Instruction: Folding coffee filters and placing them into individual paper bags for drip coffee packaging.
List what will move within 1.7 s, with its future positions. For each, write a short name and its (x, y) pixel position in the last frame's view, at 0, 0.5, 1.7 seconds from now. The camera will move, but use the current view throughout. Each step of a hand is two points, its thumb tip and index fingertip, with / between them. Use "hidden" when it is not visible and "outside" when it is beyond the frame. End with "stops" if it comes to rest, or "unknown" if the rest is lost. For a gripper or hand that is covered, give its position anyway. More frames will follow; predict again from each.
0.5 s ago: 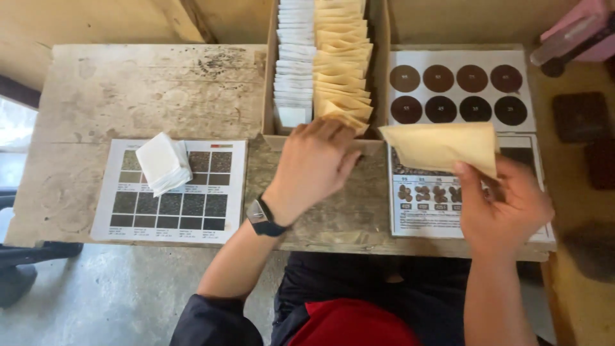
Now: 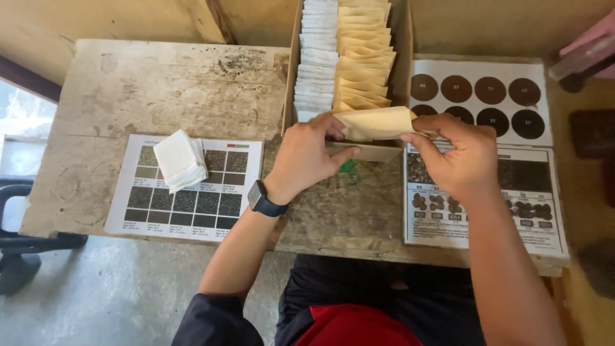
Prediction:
folded brown paper coffee filter: (375, 123) (358, 131) (363, 131)
left hand: (356, 153)/(341, 131) (357, 151)/(339, 133) (363, 137)/(337, 110)
right hand: (406, 130)/(417, 126) (383, 137)/(370, 128) (610, 259)/(574, 229)

